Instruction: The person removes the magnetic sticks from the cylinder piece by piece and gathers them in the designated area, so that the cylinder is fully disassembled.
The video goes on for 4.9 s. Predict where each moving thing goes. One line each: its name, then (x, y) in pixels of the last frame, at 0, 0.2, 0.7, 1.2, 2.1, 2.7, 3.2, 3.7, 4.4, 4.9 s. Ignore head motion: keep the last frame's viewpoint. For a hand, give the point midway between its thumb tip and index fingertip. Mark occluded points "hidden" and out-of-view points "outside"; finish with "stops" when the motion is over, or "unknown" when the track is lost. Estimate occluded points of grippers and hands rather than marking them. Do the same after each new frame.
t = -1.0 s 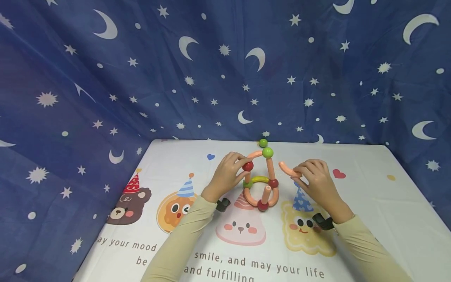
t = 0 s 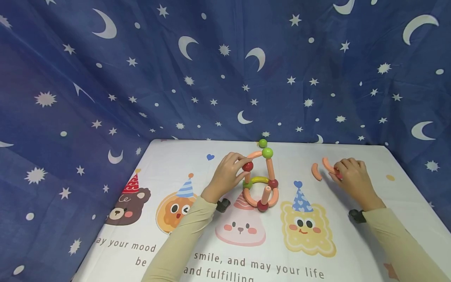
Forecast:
green magnetic ball: (267, 153) (267, 153) (267, 153) (267, 153) (267, 153) (267, 153) (266, 154) (268, 155) (272, 158) (273, 160)
right hand: (333, 172) (333, 173) (331, 172) (331, 174) (330, 176) (298, 157) (260, 155) (260, 155) (264, 158) (266, 161)

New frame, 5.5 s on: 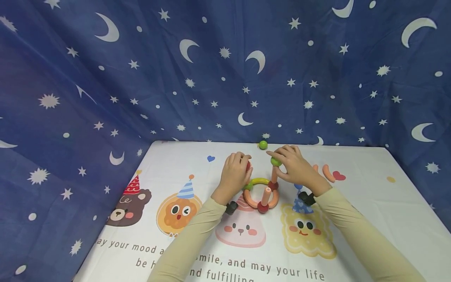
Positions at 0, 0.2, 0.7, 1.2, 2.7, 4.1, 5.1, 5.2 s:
green magnetic ball: (276, 161) (276, 161) (277, 163) (278, 165) (290, 166) (266, 162) (253, 145) (253, 145)
right hand: (270, 160) (272, 161) (275, 165) (276, 166) (289, 167) (269, 161) (258, 165) (255, 168)

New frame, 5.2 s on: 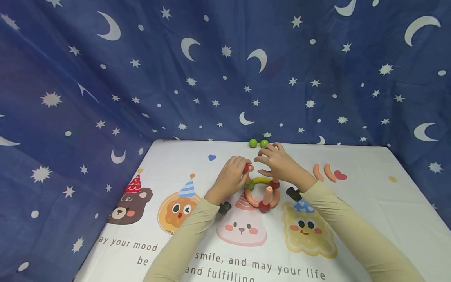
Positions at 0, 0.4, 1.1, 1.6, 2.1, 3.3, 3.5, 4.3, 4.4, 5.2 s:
curved pink magnetic stick: (251, 168) (253, 169) (255, 165) (257, 166) (259, 166) (261, 167) (262, 167) (264, 169) (266, 169) (297, 159)
right hand: (257, 167) (253, 169) (259, 167) (262, 167) (264, 168) (268, 168) (268, 168) (271, 173) (273, 173) (302, 165)

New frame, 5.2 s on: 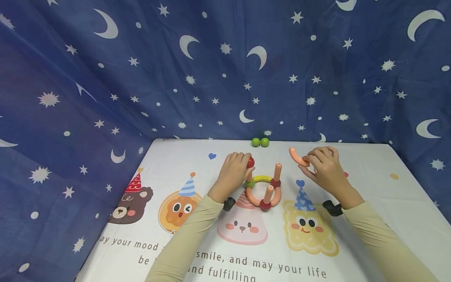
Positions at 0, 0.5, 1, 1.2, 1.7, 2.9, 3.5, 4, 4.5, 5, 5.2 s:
curved pink magnetic stick: (297, 157) (326, 158) (342, 161) (343, 162) (342, 167) (340, 169) stops
right hand: (302, 163) (331, 165) (346, 167) (349, 169) (349, 172) (345, 175) (344, 174) (316, 160) (266, 163) (254, 164) (253, 164)

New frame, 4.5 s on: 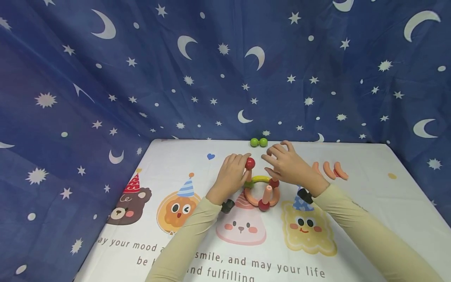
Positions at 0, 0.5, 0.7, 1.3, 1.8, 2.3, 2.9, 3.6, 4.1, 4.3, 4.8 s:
red magnetic ball: (250, 163) (251, 164) (251, 164) (251, 165) (252, 166) (253, 167) (256, 167) (265, 160) (283, 156) (291, 159) (286, 168)
right hand: (264, 164) (252, 164) (252, 165) (250, 167) (251, 167) (252, 168) (255, 166) (266, 162) (283, 157) (291, 160) (285, 170)

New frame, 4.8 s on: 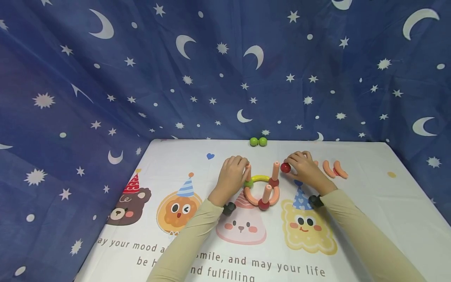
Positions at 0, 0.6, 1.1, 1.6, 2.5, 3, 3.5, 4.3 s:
red magnetic ball: (285, 168) (280, 165) (272, 143) stops
straight pink magnetic stick: (248, 173) (248, 173) (248, 173) (248, 172) (241, 174) (232, 178) hidden hidden
straight pink magnetic stick: (266, 193) (266, 193) (266, 193) (266, 193) (266, 193) (266, 193) (264, 194) (251, 197)
left hand: (248, 166) (247, 166) (248, 166) (248, 166) (237, 169) (222, 177) (246, 180) (242, 190)
right hand: (285, 169) (278, 165) (279, 157) (282, 156) (279, 173) (270, 194) (265, 199) (265, 202)

